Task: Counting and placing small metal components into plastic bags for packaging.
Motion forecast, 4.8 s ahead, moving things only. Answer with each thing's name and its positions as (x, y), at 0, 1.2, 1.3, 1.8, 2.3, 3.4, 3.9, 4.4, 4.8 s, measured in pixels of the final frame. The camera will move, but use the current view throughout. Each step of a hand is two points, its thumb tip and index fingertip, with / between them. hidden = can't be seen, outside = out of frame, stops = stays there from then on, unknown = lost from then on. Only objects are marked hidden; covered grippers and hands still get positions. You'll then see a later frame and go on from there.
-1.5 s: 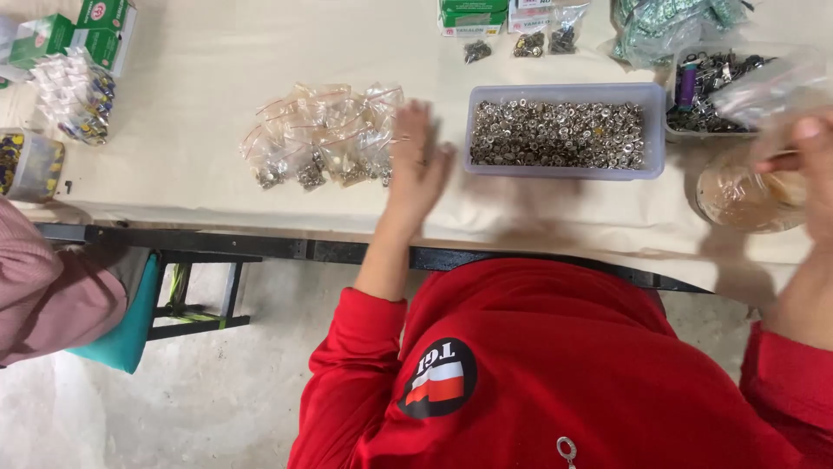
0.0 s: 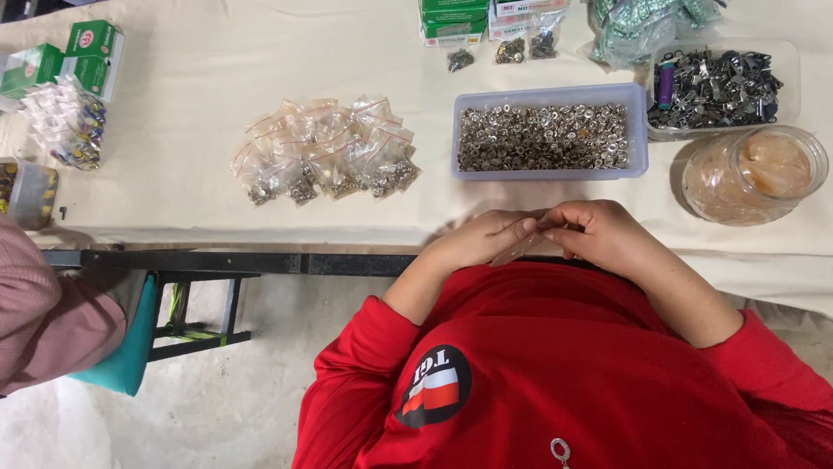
small clear zip bag: (527, 244) (495, 149) (488, 132) (451, 93) (493, 124) (519, 125) stops
handful of silver metal fasteners: hidden hidden hidden hidden hidden (577, 128) (575, 105) (556, 104) (553, 102)
left hand: (536, 219)/(549, 226) (493, 158)/(494, 121) (494, 135)/(485, 95) (458, 106)/(440, 69) (505, 127)/(493, 89) (528, 137)/(522, 100) stops
right hand: (551, 235)/(543, 231) (597, 114)/(586, 117) (614, 136)/(583, 120) (482, 163)/(461, 154) (547, 139)/(533, 147) (578, 114)/(572, 100) (572, 110)/(563, 103) (545, 117)/(538, 111) (544, 114)/(537, 100)

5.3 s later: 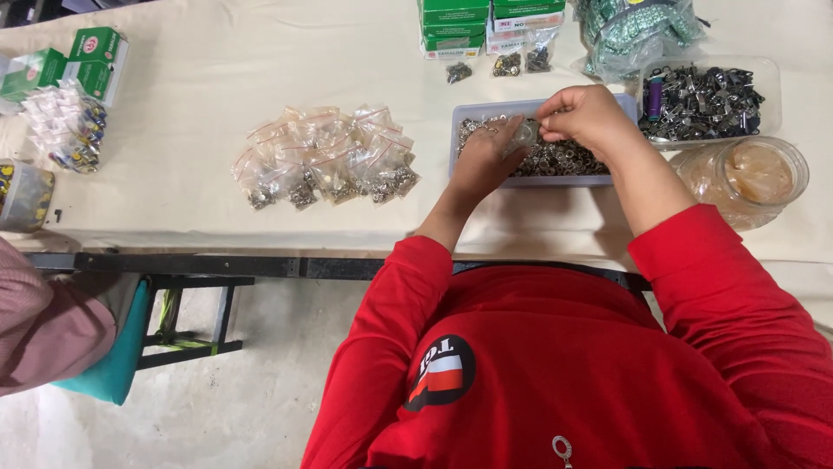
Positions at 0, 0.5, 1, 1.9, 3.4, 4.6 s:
handful of silver metal fasteners: (547, 121) (545, 121) (543, 122) hidden (560, 142) (552, 123)
right hand: (541, 124)/(538, 116) (538, 126)/(527, 120) (546, 125)/(531, 114) (540, 127)/(527, 113) (559, 142)/(559, 130) (549, 120)/(544, 111)

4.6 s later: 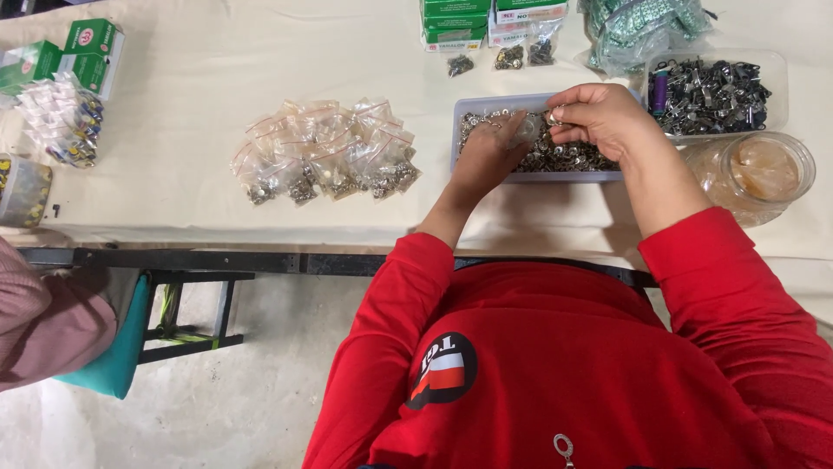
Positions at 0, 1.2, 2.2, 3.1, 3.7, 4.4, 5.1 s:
right hand: (552, 114)/(548, 105) (552, 107)/(552, 100) (543, 110)/(534, 106) (550, 113)/(542, 104) (554, 162)/(548, 142) (541, 125)/(536, 120) (533, 124)/(530, 117)

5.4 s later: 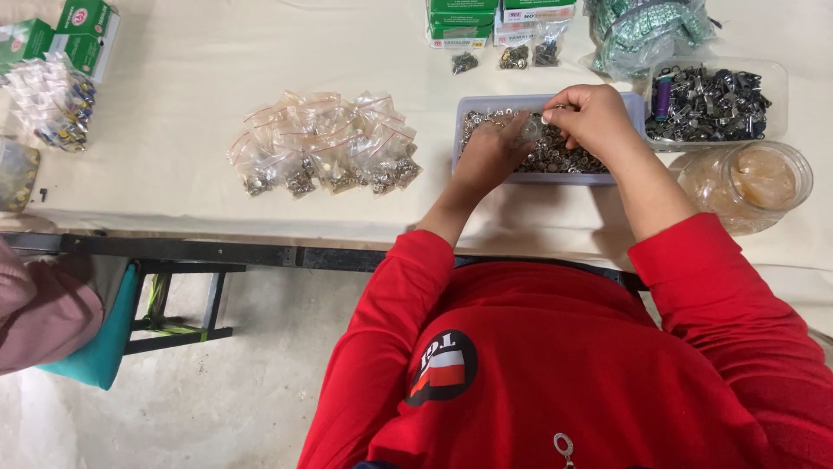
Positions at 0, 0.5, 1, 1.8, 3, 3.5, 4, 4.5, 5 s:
small clear zip bag: (528, 130) (530, 131) (530, 131) (524, 130) (523, 131) (526, 132) (527, 133) (515, 110) (527, 156)
left hand: (532, 144)/(527, 111) (531, 144)/(527, 112) (530, 142)/(528, 111) (528, 140)/(531, 108) (532, 145)/(528, 114) (532, 147)/(528, 113) (533, 148)/(529, 113) (517, 118)/(508, 88) (513, 122)/(527, 88)
right hand: (546, 114)/(544, 113) (550, 107)/(549, 110) (548, 108)/(546, 112) (533, 123)/(530, 112) (540, 123)/(536, 122) (545, 119)/(541, 122) (546, 116)/(543, 118) (559, 109)/(553, 100) (540, 130)/(543, 126)

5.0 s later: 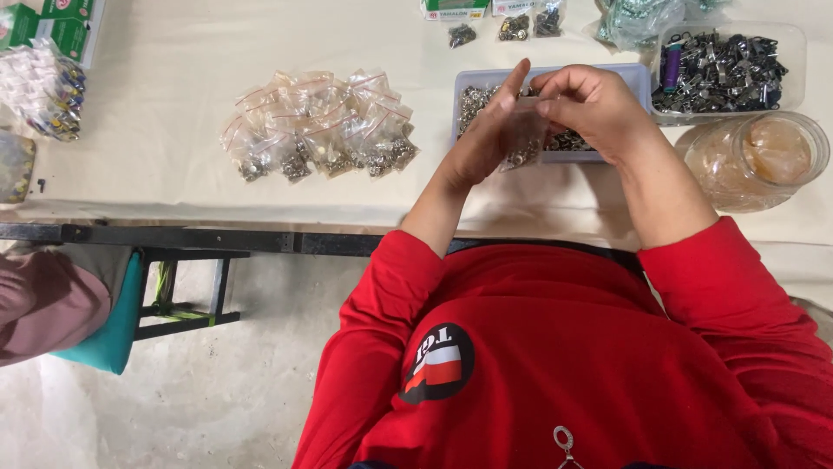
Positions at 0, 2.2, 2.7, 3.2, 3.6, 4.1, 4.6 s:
small clear zip bag: (523, 134) (388, 140) (384, 129) (380, 139) stops
small clear zip bag: hidden hidden hidden (703, 130) (558, 172) (543, 181) (539, 220)
left hand: (510, 98)/(525, 61) (395, 169)/(361, 130) (392, 156)/(356, 119) (535, 191)/(538, 144) (541, 167)/(555, 146) (550, 183)/(548, 181) (546, 215)/(556, 202)

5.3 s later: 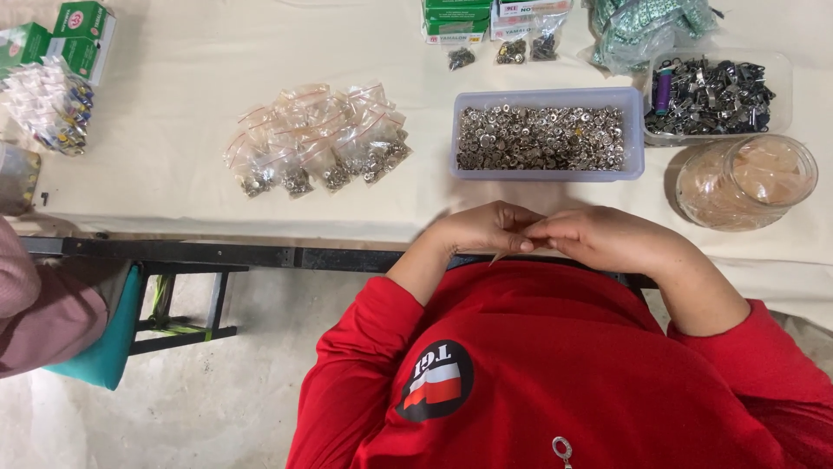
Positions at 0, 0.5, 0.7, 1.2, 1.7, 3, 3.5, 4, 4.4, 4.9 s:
small clear zip bag: (513, 246) (516, 196) (499, 123) (512, 123) (523, 129) stops
handful of silver metal fasteners: hidden hidden hidden hidden (570, 125) (561, 107) (552, 108) (549, 112) (563, 109) (552, 114)
left hand: (537, 251)/(556, 224) (519, 204)/(537, 177) (512, 135)/(504, 96) (526, 138)/(515, 95) (533, 144)/(526, 102) (529, 146)/(524, 109) (527, 138)/(533, 116) (528, 146)/(531, 111) (530, 147)/(524, 111) (529, 146)/(530, 110)
right hand: (549, 239)/(523, 241) (580, 170)/(564, 159) (557, 153)/(536, 132) (548, 154)/(539, 150) (567, 129)/(565, 113) (557, 107)/(555, 94) (543, 116)/(540, 105) (548, 127)/(532, 109) (558, 112)/(553, 101) (549, 111)/(544, 102)

